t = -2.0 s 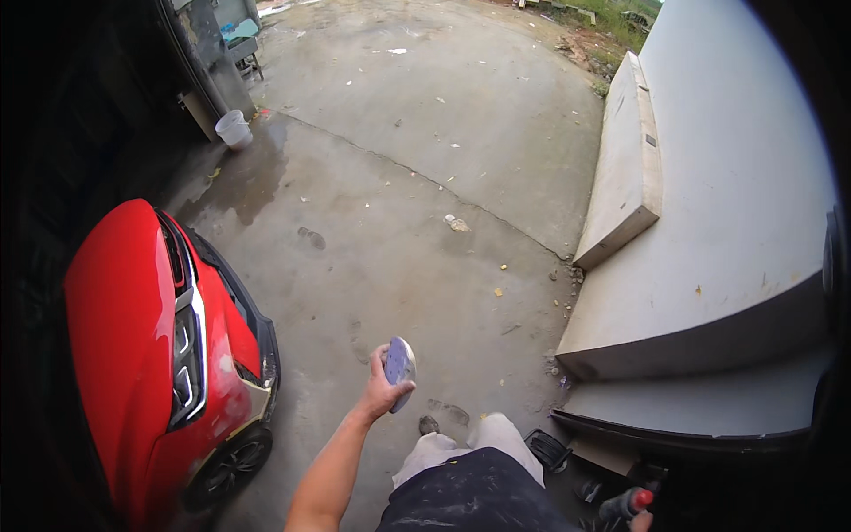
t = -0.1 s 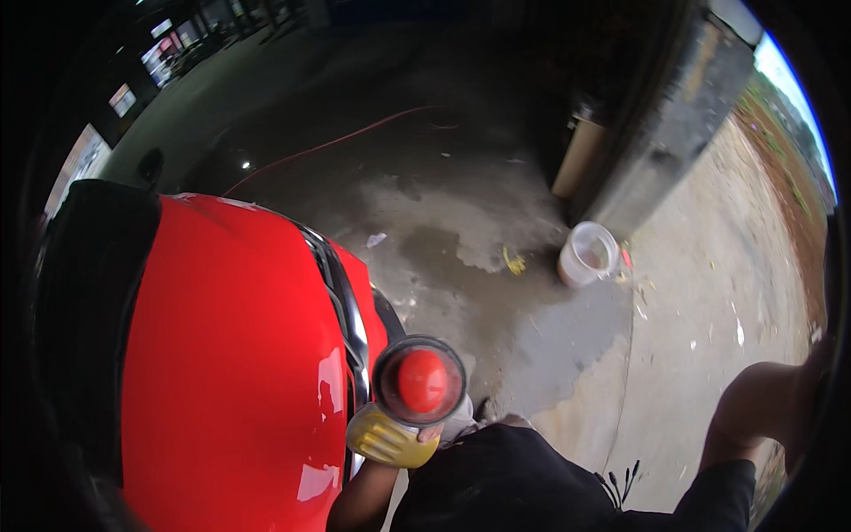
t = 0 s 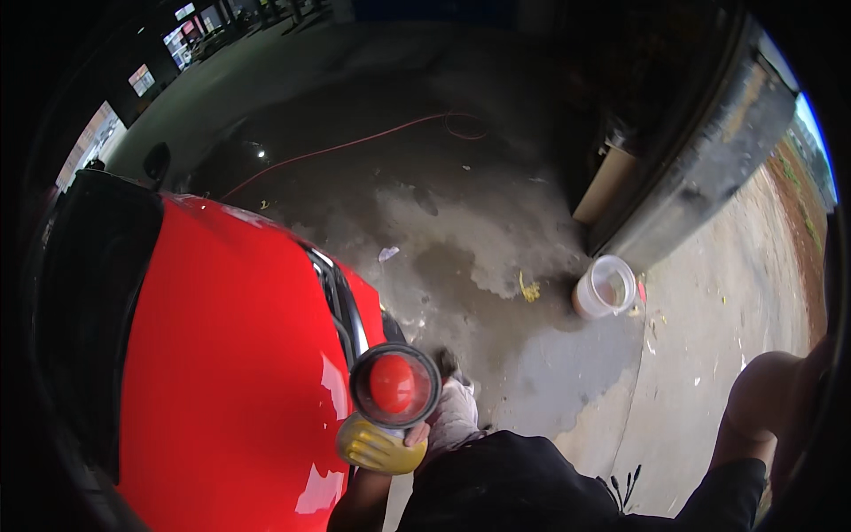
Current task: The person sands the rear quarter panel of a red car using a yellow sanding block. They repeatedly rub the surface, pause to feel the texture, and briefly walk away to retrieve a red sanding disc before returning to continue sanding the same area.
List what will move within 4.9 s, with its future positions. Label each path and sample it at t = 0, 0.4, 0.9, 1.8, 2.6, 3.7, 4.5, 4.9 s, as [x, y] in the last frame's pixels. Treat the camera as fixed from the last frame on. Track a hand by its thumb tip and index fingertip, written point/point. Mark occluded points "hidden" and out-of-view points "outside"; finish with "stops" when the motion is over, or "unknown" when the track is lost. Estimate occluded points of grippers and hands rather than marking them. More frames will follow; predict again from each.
yellow sanding block: [380, 447] [337, 286] [321, 187] [229, 148] [200, 141] [162, 151] [150, 162] [147, 165]
gray guide coat powder container: [394, 394] [341, 240] [322, 167] [231, 140] [188, 128] [153, 150] [154, 174] [150, 179]
red-knobbed powder applicator: [394, 383] [342, 231] [324, 162] [235, 134] [191, 122] [147, 143] [159, 169] [154, 178]
left hand: [371, 399]/[414, 405] [334, 256]/[365, 248] [309, 184]/[325, 169] [222, 151]/[229, 141] [193, 145]/[197, 140] [157, 157]/[160, 155] [147, 169]/[148, 180] [146, 170]/[143, 180]

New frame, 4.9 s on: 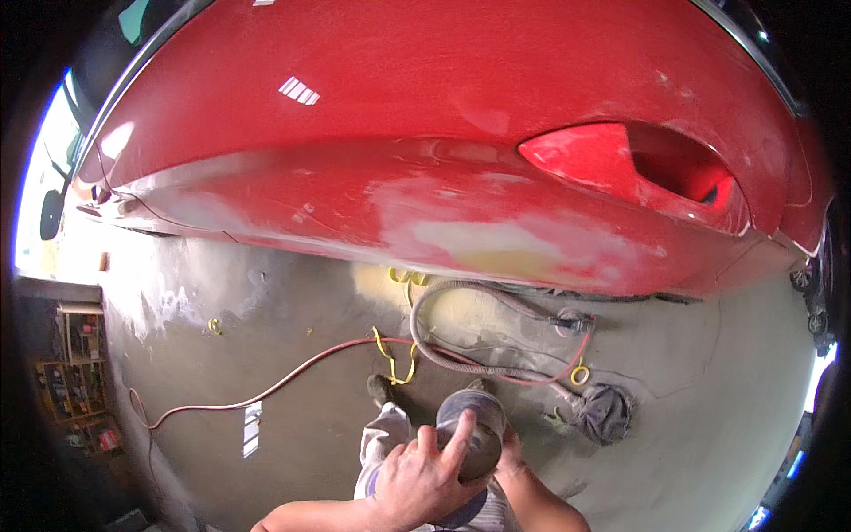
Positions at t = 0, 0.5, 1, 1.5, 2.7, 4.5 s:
yellow sanding block: [445, 509] [433, 387] [409, 321] [339, 309] [303, 311] [329, 315]
gray guide coat powder container: [469, 428] [471, 360] [452, 294] [342, 256] [276, 264] [330, 263]
red-knobbed powder applicator: [487, 434] [499, 369] [506, 303] [470, 268] [428, 278] [442, 275]
left hand: [486, 480]/[467, 411] [444, 355]/[472, 349] [411, 287]/[444, 292] [318, 271]/[345, 268] [278, 293]/[283, 273] [304, 282]/[334, 279]
right hand: [504, 415]/[469, 405] [493, 380]/[506, 356] [507, 301]/[509, 313] [463, 263]/[459, 264] [432, 272]/[420, 276] [451, 273]/[446, 276]

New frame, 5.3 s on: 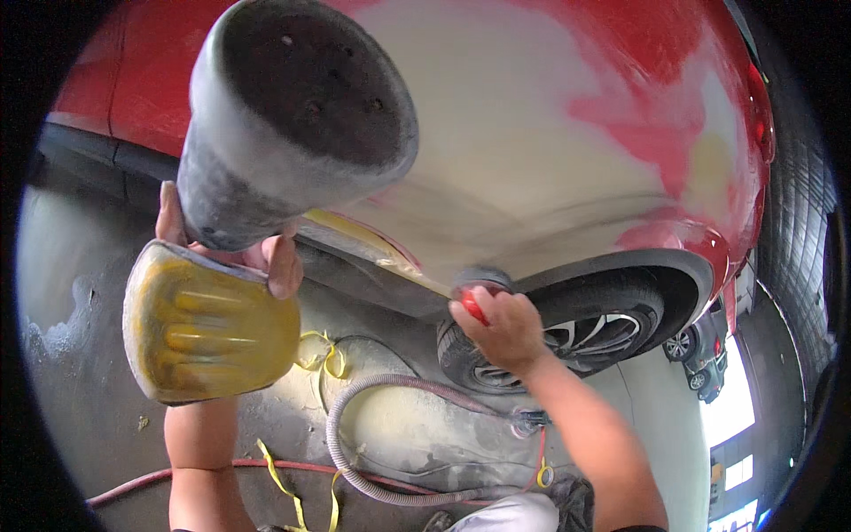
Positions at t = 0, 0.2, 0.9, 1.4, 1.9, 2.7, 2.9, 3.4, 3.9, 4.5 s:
yellow sanding block: [210, 323] [189, 312] [160, 294] [162, 304] [217, 303] [321, 373] [401, 412] [452, 441] [476, 466] [400, 461]
gray guide coat powder container: [286, 126] [263, 110] [192, 109] [188, 118] [277, 136] [429, 254] [499, 335] [517, 390] [530, 439] [564, 484]
red-knobbed powder applicator: [479, 298] [463, 278] [333, 188] [347, 121] [421, 171] [707, 236] [687, 341] [615, 398] [534, 441] [577, 492]
left hand: [158, 198]/[274, 194] [144, 180]/[259, 174] [114, 187]/[204, 150] [127, 206]/[209, 180] [178, 203]/[258, 179] [314, 251]/[386, 251] [411, 314]/[462, 342] [472, 370]/[508, 403] [505, 414]/[525, 439] [420, 421]/[433, 444]
right hand: [474, 319]/[459, 305] [444, 302]/[425, 286] [351, 229]/[312, 201] [362, 168]/[328, 127] [428, 212]/[403, 178] [693, 240]/[714, 226] [680, 353]/[713, 322] [598, 421]/[630, 372] [530, 476]/[577, 418] [555, 500]/[584, 486]

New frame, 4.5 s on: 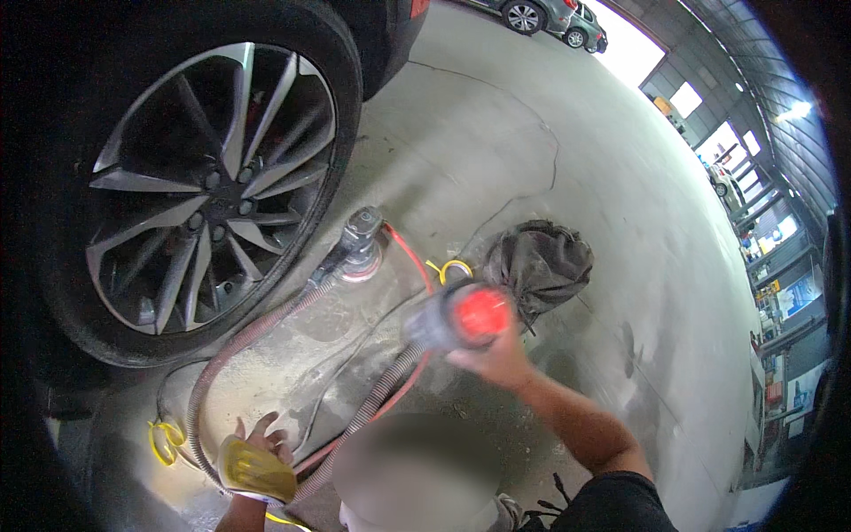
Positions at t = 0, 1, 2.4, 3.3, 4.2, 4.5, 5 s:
yellow sanding block: [257, 471] [263, 441] hidden hidden hidden hidden hidden
left hand: [230, 418]/[270, 415] [220, 391]/[252, 397] unknown
right hand: [454, 356]/[487, 292] [431, 336]/[432, 303] unknown

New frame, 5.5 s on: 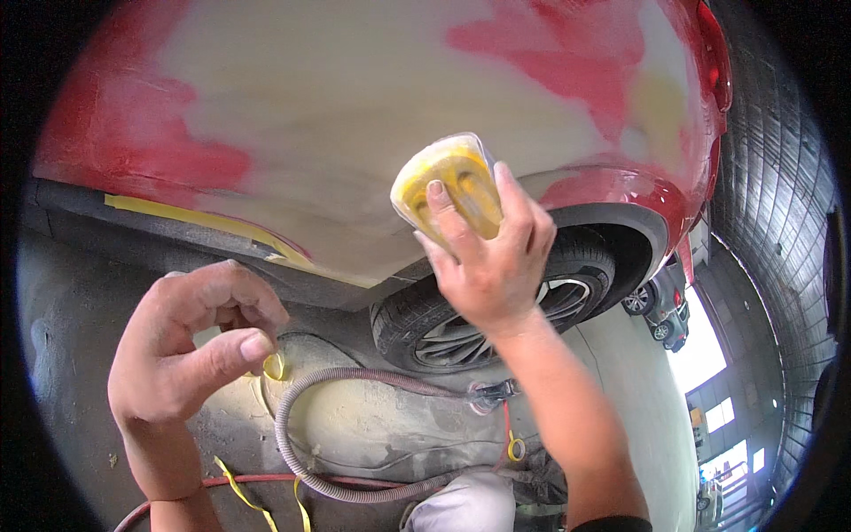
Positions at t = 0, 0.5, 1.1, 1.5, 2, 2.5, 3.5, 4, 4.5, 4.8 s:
yellow sanding block: [449, 194] [532, 172] [587, 171] [550, 175] [418, 203] [474, 209] [423, 203] [443, 215] [340, 246] [283, 224]
left hand: [258, 353]/[255, 333] [267, 359]/[256, 341] [198, 328]/[222, 310] [100, 277]/[169, 283] [45, 236]/[116, 247] [89, 215]/[139, 251] [139, 228]/[168, 261] [98, 200]/[140, 233] [85, 199]/[118, 230] [72, 194]/[108, 222]
right hand: [443, 224]/[447, 171] [501, 199]/[542, 149] [521, 192]/[574, 144] [492, 201]/[537, 149] [396, 232]/[404, 188] [430, 232]/[440, 184] [414, 232]/[414, 188] [411, 245]/[418, 198] [334, 297]/[340, 234] [280, 271]/[258, 222]

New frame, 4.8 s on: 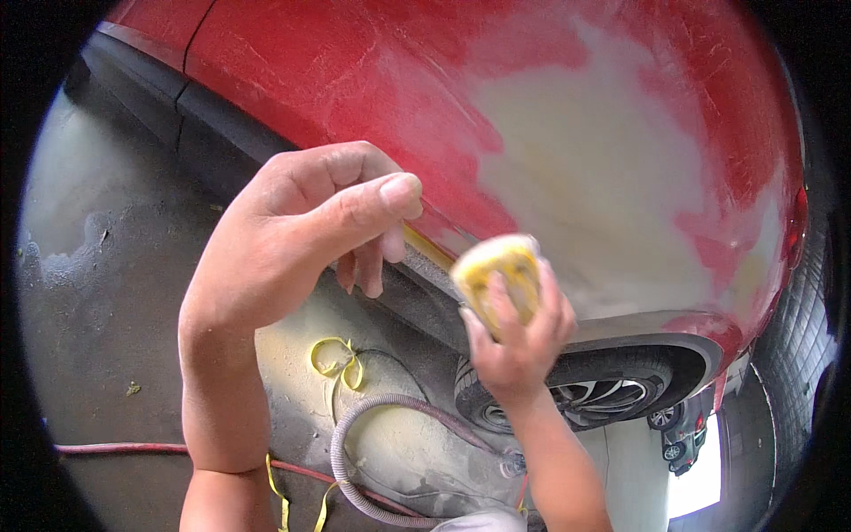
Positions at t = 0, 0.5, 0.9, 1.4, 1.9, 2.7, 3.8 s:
yellow sanding block: [500, 283] [447, 245] [512, 292] [491, 279] [474, 264] [553, 429] [652, 310]
left hand: [409, 176]/[400, 221] [416, 208]/[406, 237] [435, 220]/[396, 248] [467, 283]/[434, 277] [502, 260]/[439, 275] [510, 254]/[471, 268] [484, 461]/[472, 428]
right hand: [470, 316]/[489, 275] [427, 286]/[441, 237] [467, 314]/[501, 279] [458, 310]/[496, 275] [442, 303]/[473, 260] [538, 456]/[573, 417] [628, 330]/[629, 310]

